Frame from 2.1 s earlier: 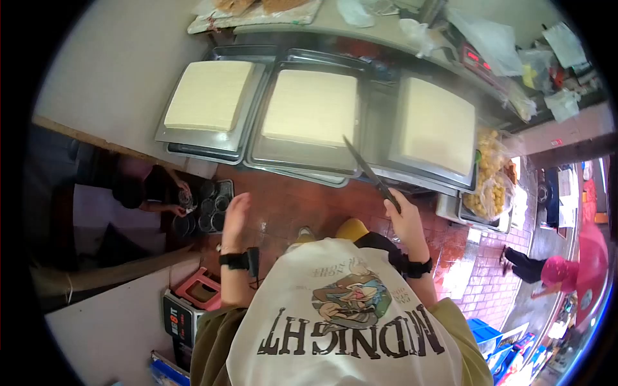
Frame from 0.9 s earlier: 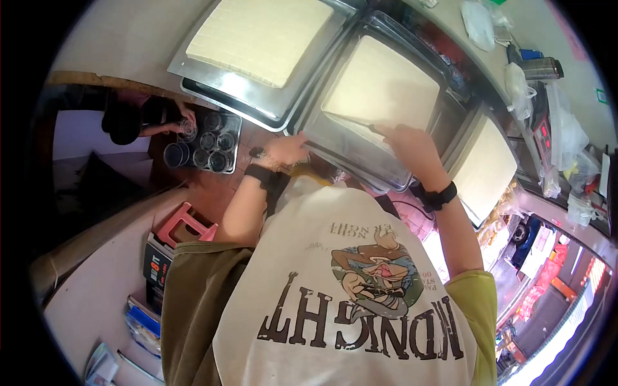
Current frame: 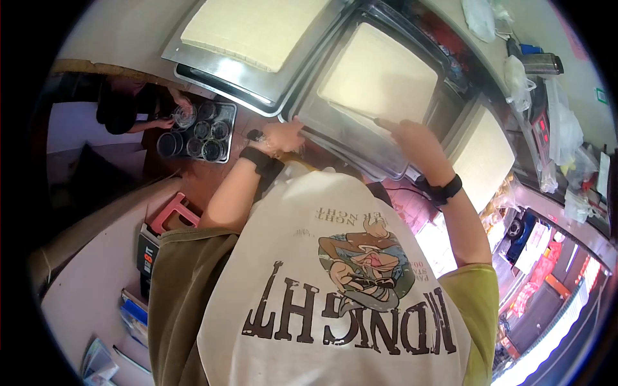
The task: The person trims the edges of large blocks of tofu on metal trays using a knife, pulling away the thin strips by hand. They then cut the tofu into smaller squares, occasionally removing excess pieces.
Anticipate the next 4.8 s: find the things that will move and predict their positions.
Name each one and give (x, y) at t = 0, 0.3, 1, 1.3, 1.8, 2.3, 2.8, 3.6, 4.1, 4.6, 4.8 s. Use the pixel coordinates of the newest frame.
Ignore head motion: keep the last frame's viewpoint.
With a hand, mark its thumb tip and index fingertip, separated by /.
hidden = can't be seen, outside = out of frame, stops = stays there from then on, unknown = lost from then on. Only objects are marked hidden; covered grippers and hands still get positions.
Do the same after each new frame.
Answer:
black-handled knife: (367, 117) (376, 120) (388, 129) (392, 133) (399, 139) (407, 145) (420, 153) (434, 168) (439, 153) (430, 156) (432, 155)
left hand: (300, 137)/(299, 121) (311, 136)/(307, 118) (324, 135)/(328, 110) (322, 136)/(328, 110) (321, 136)/(329, 110) (322, 137)/(328, 111) (330, 138)/(329, 111) (342, 136)/(352, 117) stops
right hand: (396, 133)/(383, 120) (401, 134)/(389, 121) (413, 143)/(400, 129) (414, 146)/(404, 133) (419, 152)/(412, 140) (428, 159)/(420, 145) (438, 166)/(429, 153) (449, 181)/(443, 168) (452, 179)/(463, 159) (440, 183)/(450, 167) (442, 181)/(453, 166)

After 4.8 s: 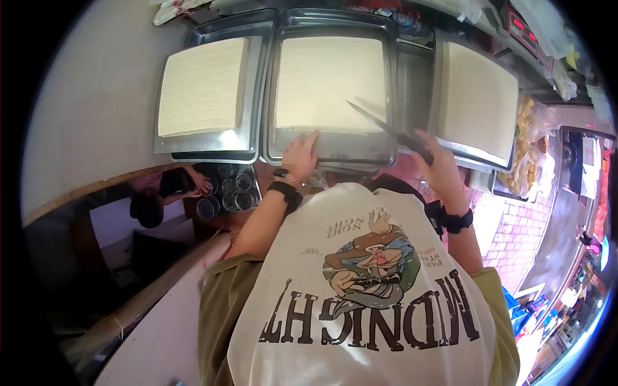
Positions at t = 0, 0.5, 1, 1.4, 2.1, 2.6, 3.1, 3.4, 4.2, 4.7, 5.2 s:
black-handled knife: (389, 130) (382, 135) (378, 145) (378, 147) (388, 146) (395, 142) (409, 137) (415, 135) (427, 133) (457, 100) (408, 80)
thin tofu strip: (328, 130) (327, 130) (324, 130) (320, 129) (330, 134) (338, 135) (356, 137) (356, 137) (365, 144) (357, 148) (347, 150)
left hand: (315, 150)/(315, 129) (310, 146)/(309, 127) (297, 142)/(286, 126) (310, 147)/(303, 129) (330, 148)/(326, 131) (337, 151)/(326, 131) (357, 150)/(353, 134) (349, 145)/(339, 131) (363, 150)/(361, 141) (362, 146)/(359, 143) (350, 149)/(348, 134)
right hand: (415, 151)/(419, 129) (409, 155)/(411, 133) (406, 164)/(407, 146) (404, 167)/(405, 151) (414, 165)/(416, 149) (422, 161)/(422, 146) (436, 152)/(434, 139) (440, 148)/(439, 135) (451, 147)/(448, 134) (462, 120)/(457, 118) (408, 100)/(416, 90)

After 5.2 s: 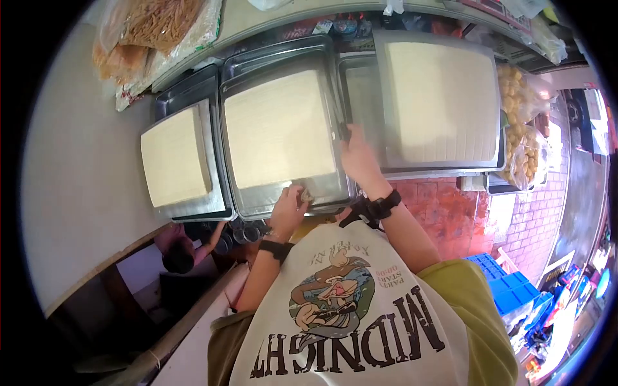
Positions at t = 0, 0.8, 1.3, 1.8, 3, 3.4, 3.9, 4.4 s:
black-handled knife: (339, 116) (331, 118) (329, 121) (331, 130) (338, 163) (345, 177) (381, 178) (398, 167)
left hand: (304, 199)/(298, 185) (320, 175)/(319, 148) (320, 175)/(320, 148) (320, 176)/(319, 148) (320, 177)/(318, 150) (322, 176)/(320, 149) (328, 148)/(324, 141) (334, 137)/(333, 134)
right hand: (342, 140)/(352, 123) (334, 139)/(342, 121) (331, 144)/(341, 125) (331, 152)/(342, 133) (342, 186)/(348, 169) (347, 199)/(353, 182) (383, 208)/(392, 187) (401, 199)/(409, 180)

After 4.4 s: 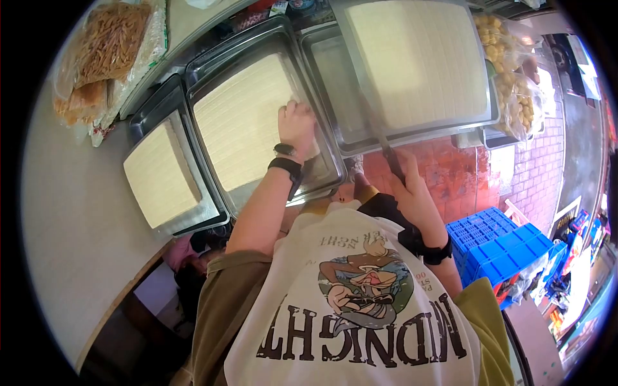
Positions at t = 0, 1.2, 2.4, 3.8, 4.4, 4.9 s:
black-handled knife: (381, 138) (384, 119) (381, 113) (383, 124) (354, 133) (238, 181)
thin tofu strip: (300, 99) (301, 91) (300, 92) (301, 111) (283, 188) hidden
left hand: (309, 118)/(308, 115) (318, 108)/(304, 86) (306, 102)/(295, 84) (315, 122)/(303, 111) (282, 186)/(277, 184) (223, 200)/(223, 190)
right hand: (391, 173)/(396, 150) (399, 148)/(398, 124) (397, 141)/(394, 118) (399, 153)/(396, 128) (360, 165)/(360, 138) (256, 214)/(264, 204)

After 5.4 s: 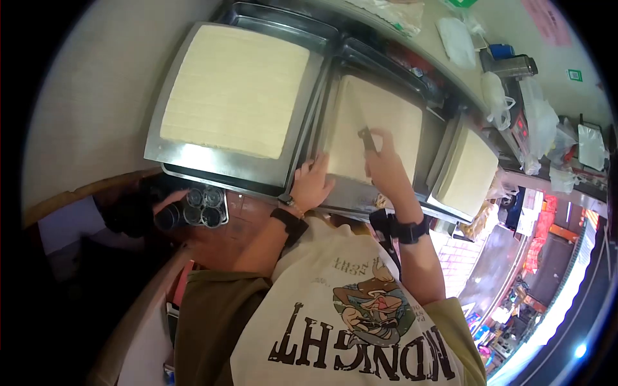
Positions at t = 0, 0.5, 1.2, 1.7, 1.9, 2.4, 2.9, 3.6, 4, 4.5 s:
black-handled knife: (363, 127) (342, 139) (339, 142) (340, 146) (339, 148) (337, 158) (336, 167) (333, 183) (334, 196) (337, 216)
left hand: (330, 180)/(323, 151) (321, 188)/(324, 164) (317, 196)/(320, 173) unknown
right hand: (368, 150)/(373, 132) (344, 157)/(350, 139) (335, 167)/(345, 148) (335, 170)/(343, 153) (332, 172)/(341, 156) (332, 183)/(340, 165) (331, 191)/(341, 177) (331, 207)/(340, 194) (331, 218)/(339, 205) (338, 235)/(345, 224)

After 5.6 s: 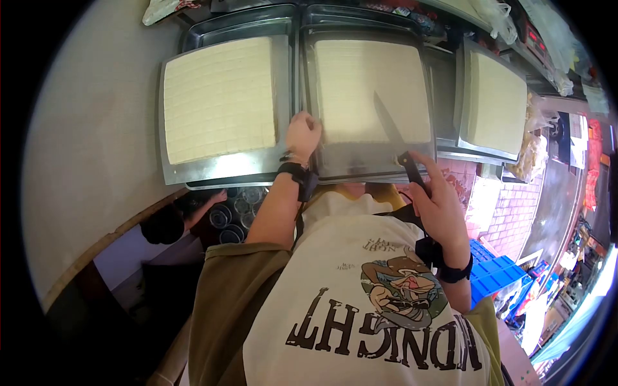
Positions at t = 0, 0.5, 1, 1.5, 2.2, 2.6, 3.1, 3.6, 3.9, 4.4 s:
black-handled knife: (400, 148) (396, 149) (421, 144) (445, 140) (533, 145) (512, 110) (468, 18) (393, 15) (384, 26) (366, 23)
thin tofu strip: (320, 106) (318, 108) (311, 121) (341, 104) (407, 154) stops
left hand: (316, 122)/(311, 120) (315, 121)/(309, 116) (304, 111)/(302, 112) (341, 105)/(337, 102) (405, 152)/(402, 150) (410, 157)/(406, 146) (322, 75)/(332, 72) (334, 61)/(315, 52) (335, 73)/(315, 60) (330, 68)/(312, 54)

